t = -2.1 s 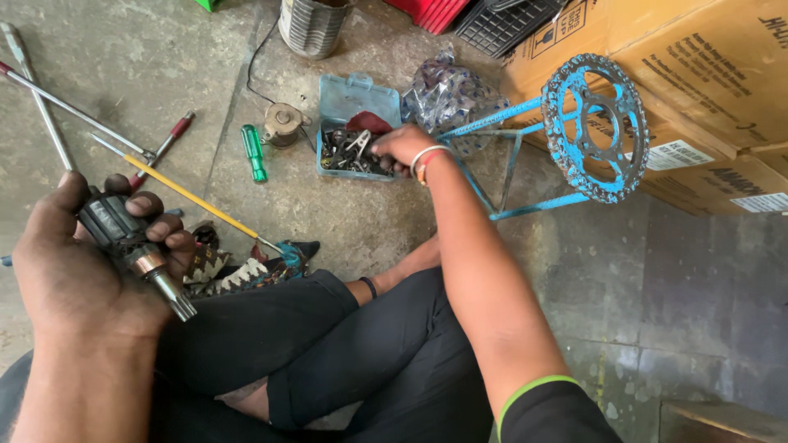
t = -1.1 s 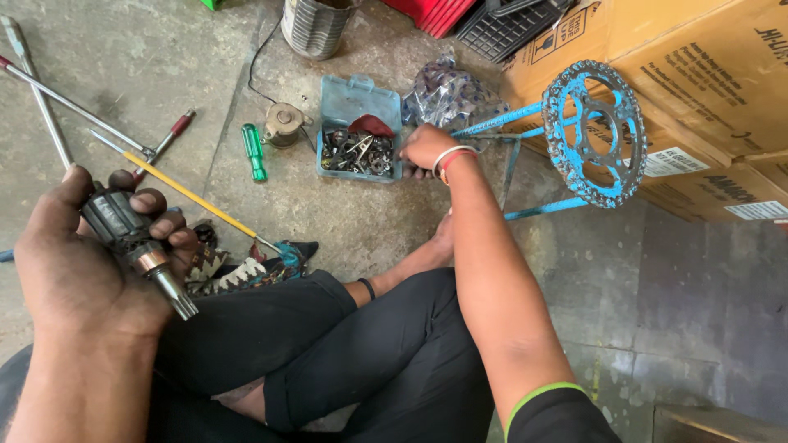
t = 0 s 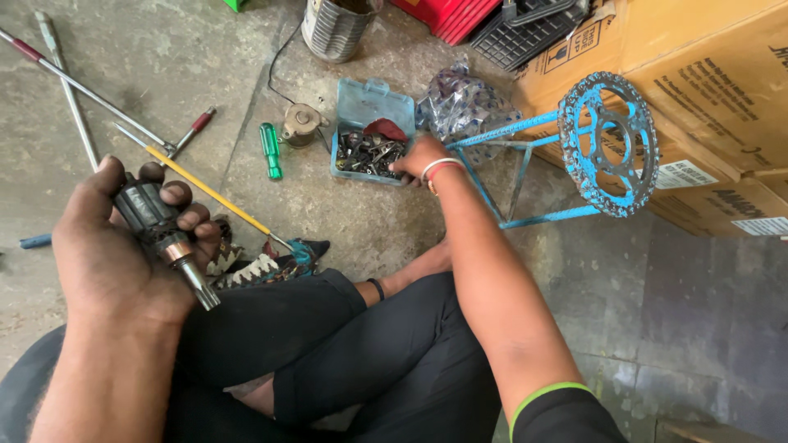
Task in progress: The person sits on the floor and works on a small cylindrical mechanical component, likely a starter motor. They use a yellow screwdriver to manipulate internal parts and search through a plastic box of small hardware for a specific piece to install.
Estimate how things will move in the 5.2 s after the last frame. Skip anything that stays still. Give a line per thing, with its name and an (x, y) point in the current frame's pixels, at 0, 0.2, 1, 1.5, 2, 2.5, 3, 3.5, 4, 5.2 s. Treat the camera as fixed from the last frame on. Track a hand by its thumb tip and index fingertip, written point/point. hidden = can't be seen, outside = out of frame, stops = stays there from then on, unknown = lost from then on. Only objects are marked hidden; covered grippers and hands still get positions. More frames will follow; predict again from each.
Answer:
starter motor armature with copper commutator: (160, 228) (157, 227) (165, 229) (169, 228) (173, 226) (188, 216) (182, 237) (176, 242) (212, 211) (225, 219)
small thin dark metal piece: hidden hidden hidden hidden (412, 158) (400, 141) (265, 268) (265, 257) hidden hidden
left hand: (105, 165)/(149, 174) (103, 164)/(148, 172) (110, 165)/(154, 172) (115, 163)/(155, 172) (116, 161)/(159, 169) (127, 153)/(181, 156) (114, 174)/(179, 139) (135, 176)/(169, 156) (223, 185)/(225, 173) (210, 185)/(222, 171)
right hand: (391, 169)/(401, 171) (385, 168)/(394, 170) (414, 156)/(418, 156) (403, 161)/(412, 150) (412, 150)/(409, 148) (393, 146)/(391, 140) (267, 277)/(275, 265) (266, 265)/(283, 246) (302, 242)/(315, 236) (307, 240)/(312, 227)

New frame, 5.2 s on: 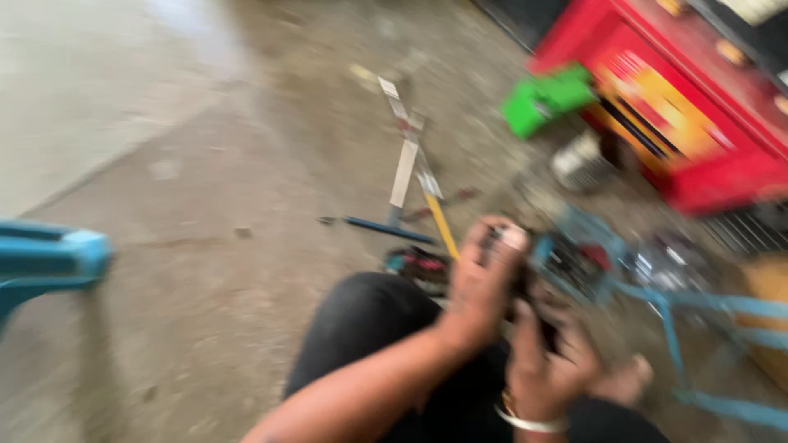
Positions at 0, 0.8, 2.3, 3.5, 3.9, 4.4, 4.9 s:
starter motor armature with copper commutator: (505, 265) (505, 276) (510, 265) (501, 265) (476, 261) (494, 279) (499, 281)
small thin dark metal piece: hidden (517, 305) hidden hidden (491, 303) (506, 306) (507, 306)
left hand: (516, 240)/(516, 235) (504, 227)/(515, 233) (520, 232)/(523, 236) (515, 238)/(517, 240) (468, 205)/(492, 216) (491, 229)/(515, 233) (498, 232)/(515, 236)
right hand: (527, 309)/(535, 302) (520, 315)/(527, 312) (524, 300)/(529, 299) (519, 299)/(523, 294) (498, 312)/(505, 310) (508, 315)/(518, 312) (512, 315)/(521, 312)

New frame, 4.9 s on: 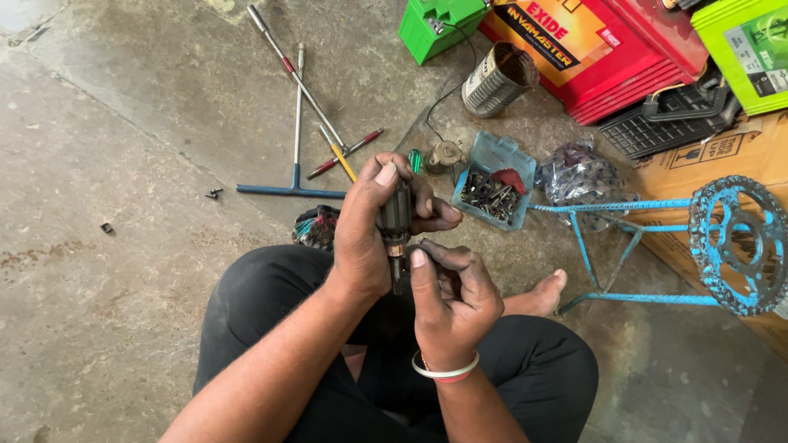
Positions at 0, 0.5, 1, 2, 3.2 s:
starter motor armature with copper commutator: (395, 224) (399, 223) (417, 238) (421, 226) (405, 236)
small thin dark metal piece: (414, 247) (417, 246) (434, 245) hidden (446, 234)
left hand: (384, 171)/(406, 172) (392, 167)/(413, 173) (404, 190)/(423, 197) (411, 185)/(430, 191) (187, 213)/(215, 227)
right hand: (419, 256)/(428, 251) (422, 254)/(430, 250) (440, 248)/(442, 248) (414, 249)/(412, 244) (436, 229)/(438, 219)

